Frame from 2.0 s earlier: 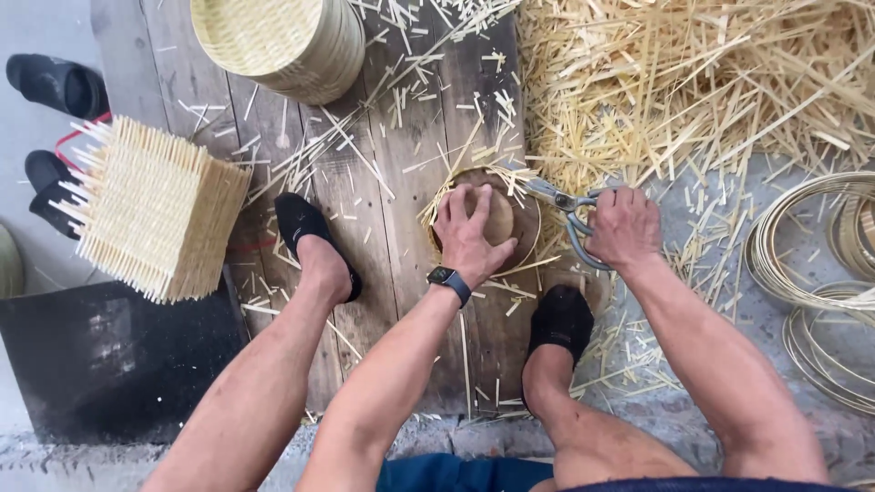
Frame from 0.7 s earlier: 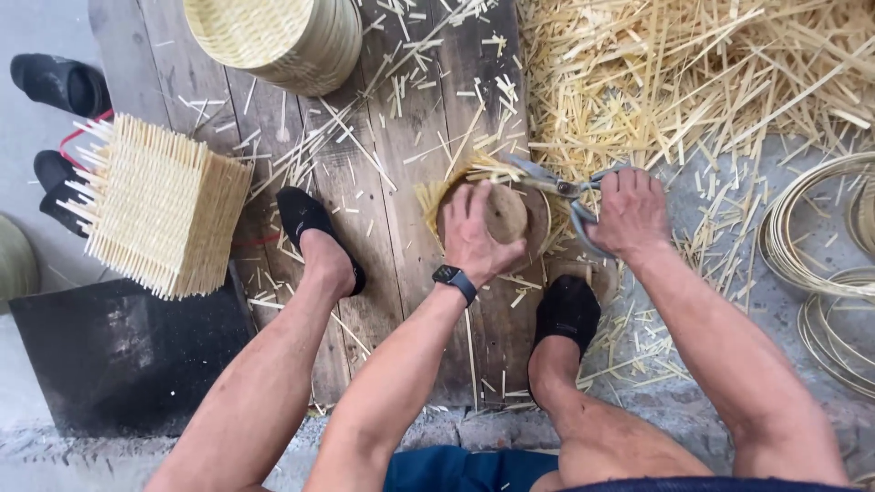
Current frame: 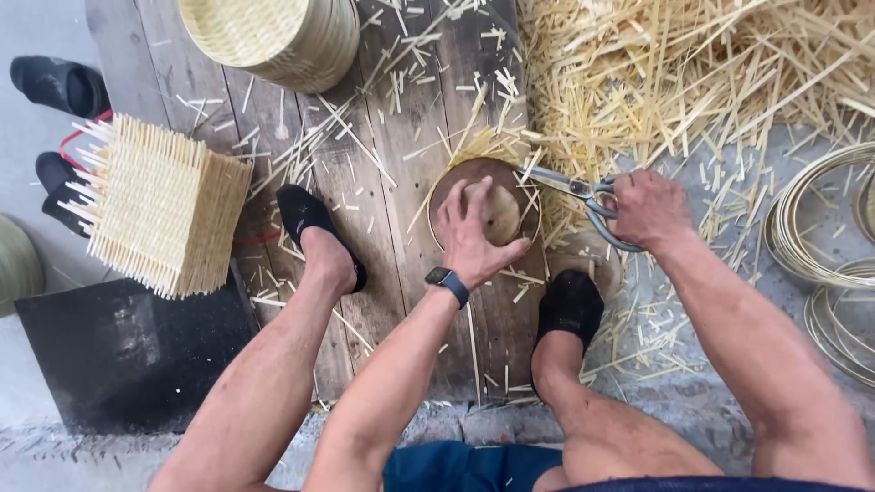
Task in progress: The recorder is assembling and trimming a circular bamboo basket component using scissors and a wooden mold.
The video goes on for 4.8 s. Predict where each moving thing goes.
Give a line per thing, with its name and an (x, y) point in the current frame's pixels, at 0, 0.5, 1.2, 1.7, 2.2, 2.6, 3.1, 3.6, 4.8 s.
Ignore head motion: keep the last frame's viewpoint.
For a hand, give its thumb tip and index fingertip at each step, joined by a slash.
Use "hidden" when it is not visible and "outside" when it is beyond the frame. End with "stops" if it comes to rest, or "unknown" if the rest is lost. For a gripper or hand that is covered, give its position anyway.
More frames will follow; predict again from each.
large metal scissors: (581, 189) (575, 183) (593, 185) (658, 165) (670, 179) stops
round wooden mold: (487, 212) (496, 207) (499, 217) (507, 224) (503, 231) (514, 233) (508, 210) (546, 247) (636, 254)
round woven bamboo tray: (485, 210) (496, 207) (498, 218) (509, 221) (506, 226) (514, 231) (509, 211) (526, 224) (479, 156)
left hand: (516, 252)/(503, 187) (526, 240)/(505, 177) (504, 265)/(528, 207) (521, 213)/(510, 162) (531, 168)/(518, 158) (463, 211)/(459, 206) (483, 247)/(488, 246) (504, 245)/(504, 232) (466, 228)/(486, 207)
right hand: (606, 204)/(624, 190) (582, 203)/(624, 182) (603, 205)/(630, 187) (641, 208)/(697, 185) (549, 223)/(557, 227) (561, 246)/(568, 252) (548, 245)/(545, 248) (532, 262)/(575, 208) (679, 259)/(661, 219)

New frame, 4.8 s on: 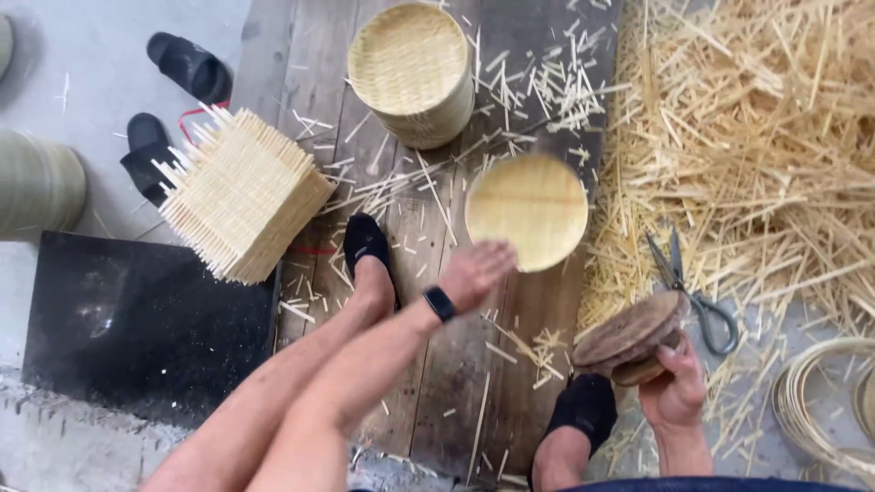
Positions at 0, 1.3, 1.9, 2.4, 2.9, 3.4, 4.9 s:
round wooden mold: (632, 336) (566, 304) (525, 277) hidden hidden hidden hidden
round woven bamboo tray: (526, 212) (411, 70) stops
woven bamboo mat: hidden (230, 202) (394, 148) (525, 275) (530, 272) (527, 272) (542, 287)
left hand: (489, 270)/(514, 257) (280, 244)/(250, 223) (387, 199)/(398, 195) (472, 268)/(460, 263) (480, 265)/(455, 253) (504, 316)/(502, 319) (704, 420)/(710, 387)
right hand: (668, 349)/(658, 314) (627, 325)/(604, 314) (641, 296)/(595, 287) (566, 295)/(572, 284) (573, 286)/(581, 277) (568, 285)/(575, 276) outside/(872, 437)

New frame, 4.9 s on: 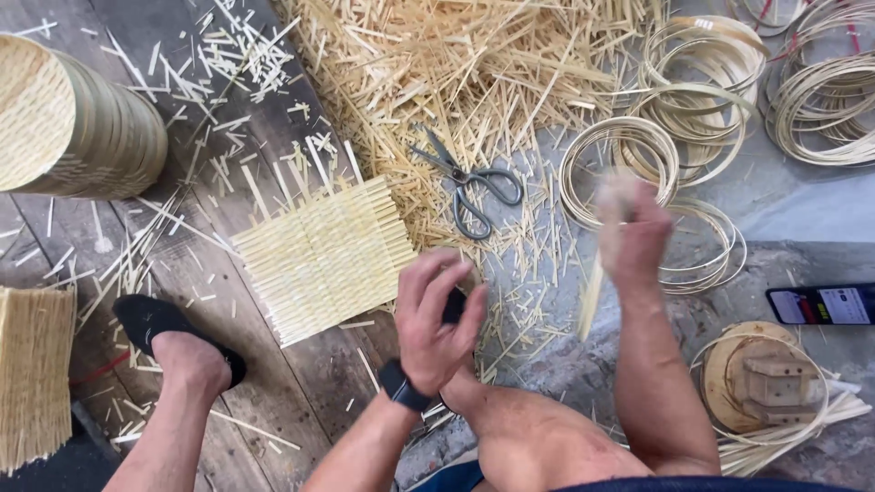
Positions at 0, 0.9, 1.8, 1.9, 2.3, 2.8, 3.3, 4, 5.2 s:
woven bamboo mat: (325, 260) (325, 260) (325, 260) (325, 260) (325, 260) (325, 260) (325, 260) (342, 260) (350, 237)
thin bamboo hoop: (599, 267) (442, 321) (370, 273) (343, 258) (353, 248) (348, 246) (358, 252) (356, 249) (359, 235)
left hand: (485, 287)/(466, 262) (341, 228)/(371, 280) (283, 236)/(279, 266) (252, 232)/(267, 258) (285, 260)/(280, 257) (301, 273)/(290, 272) (313, 280)/(304, 279) (324, 213)/(320, 202) (311, 192)/(314, 192)
right hand: (608, 191)/(603, 198) (376, 277)/(388, 263) (396, 192)/(407, 224) (391, 199)/(386, 224) (394, 209)/(396, 204) (391, 223)/(394, 215) (401, 228)/(405, 221) (369, 299)/(378, 318) (372, 291)/(382, 308)

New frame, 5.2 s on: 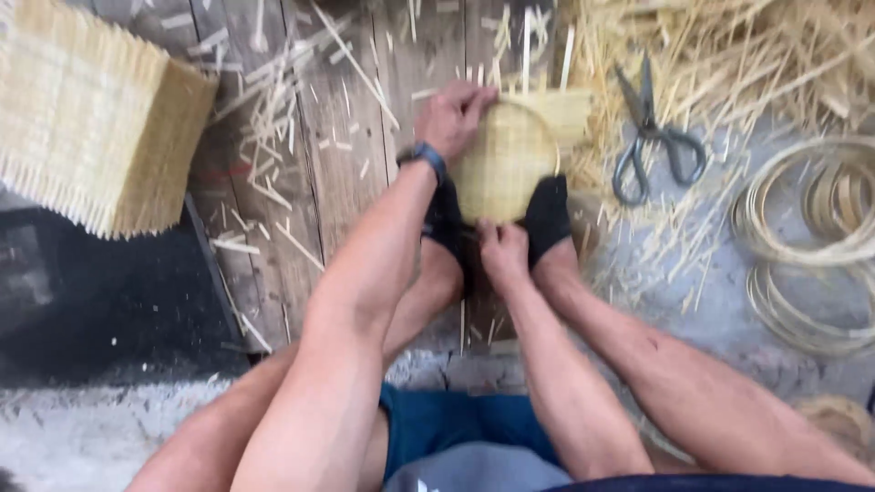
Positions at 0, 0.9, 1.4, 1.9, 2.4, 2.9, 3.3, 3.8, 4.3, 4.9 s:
large metal scissors: (649, 133) (649, 133) (649, 133) (637, 168) (617, 226) (577, 194) (577, 182) (586, 172) (576, 161) (587, 162)
woven bamboo mat: (503, 160) (481, 211) (493, 163) (493, 153) (492, 172) (482, 171) (494, 165) (494, 171) (493, 173) (496, 183)
thin bamboo hoop: (503, 161) (481, 210) (490, 172) (491, 161) (491, 176) (481, 176) (492, 171) (493, 174) (492, 174) (495, 183)
left hand: (488, 93)/(487, 95) (478, 157)/(469, 140) (482, 234)/(503, 223) (516, 176)/(512, 107) (472, 132)/(429, 127) (465, 139)/(443, 132) (533, 176)/(493, 129) (523, 192)/(510, 140) (527, 192)/(493, 128) (512, 219)/(529, 147)
right hand: (485, 223)/(485, 243) (559, 96)/(547, 99) (667, 209)/(666, 209) (627, 210)/(641, 196) (596, 251)/(620, 241) (573, 221)/(601, 207) (589, 208)/(606, 202) (602, 187)/(619, 180) (577, 186)/(616, 168) (600, 185)/(616, 184)

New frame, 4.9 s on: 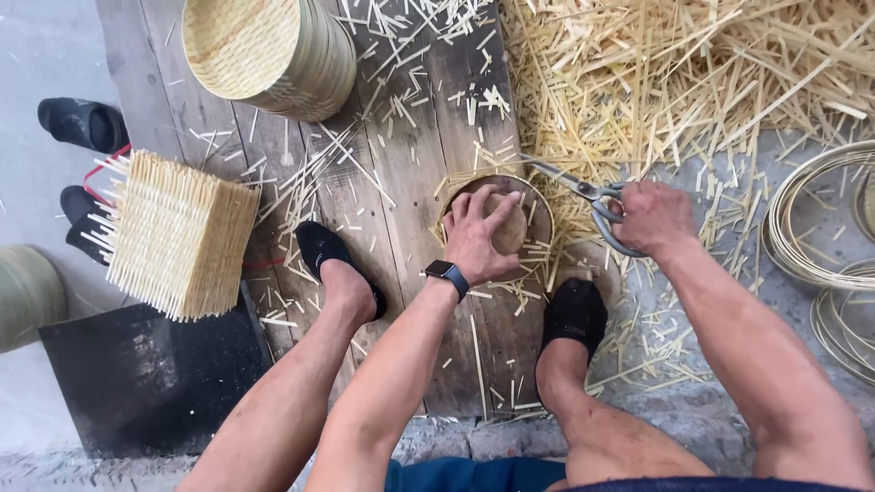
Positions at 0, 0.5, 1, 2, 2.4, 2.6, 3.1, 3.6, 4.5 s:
large metal scissors: (588, 191) (579, 195) (582, 196) (553, 189) (557, 189) (573, 196) (585, 191) (621, 167) (621, 167)
round wooden mold: (498, 225) (484, 218) (487, 220) (491, 224) (494, 223) (488, 228) (489, 230) (513, 244) (516, 238)
woven bamboo mat: (496, 225) (483, 218) (485, 221) (491, 224) (494, 223) (486, 228) (488, 231) (514, 240) (519, 236)
thin bamboo hoop: (496, 225) (483, 218) (485, 220) (491, 224) (494, 223) (486, 228) (488, 231) (514, 240) (519, 236)
left hand: (515, 259)/(518, 191) (516, 246)/(483, 181) (510, 251)/(497, 183) (516, 251)/(503, 194) (518, 256)/(506, 192) (506, 263)/(511, 205) (497, 272)/(517, 223) (507, 175)/(495, 184) (468, 235)/(459, 233)
right hand: (610, 211)/(630, 206) (606, 205)/(625, 196) (593, 215)/(629, 198) (576, 209)/(605, 190) (583, 208)/(609, 187) (604, 209)/(626, 200) (607, 205)/(634, 200) (551, 216)/(555, 205) (569, 249)/(572, 252)

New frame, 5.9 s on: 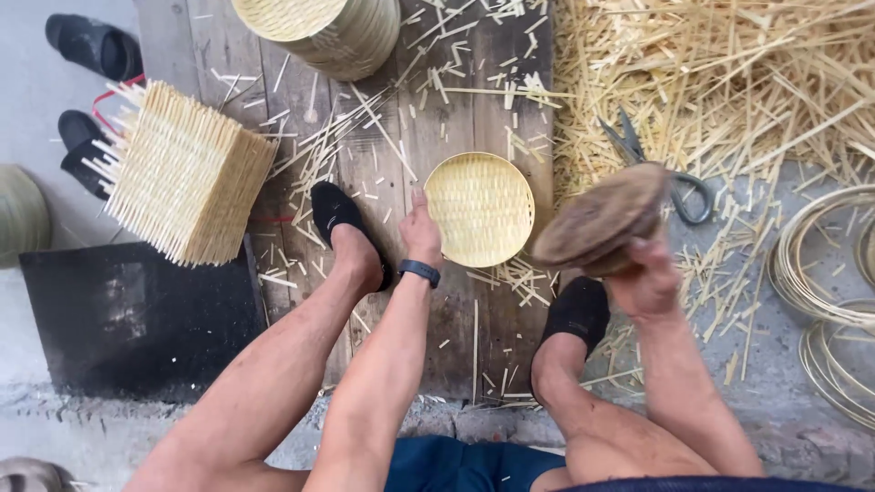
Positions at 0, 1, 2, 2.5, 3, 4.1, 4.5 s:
round wooden mold: (603, 221) (662, 241) (541, 107) (484, 44) (465, 49) (530, 172) (502, 196)
woven bamboo mat: (477, 209) outside outside outside outside hidden hidden
thin bamboo hoop: (477, 209) outside outside outside outside hidden hidden
stack of round woven trays: (321, 31) (321, 31) (330, 4) outside outside hidden hidden
left hand: (421, 192)/(443, 205) (311, 35)/(325, 38) (412, 80)/(411, 87) outside outside (267, 199)/(243, 185) (192, 184)/(181, 174)
right hand: (629, 242)/(620, 192) (681, 262)/(696, 223) unknown

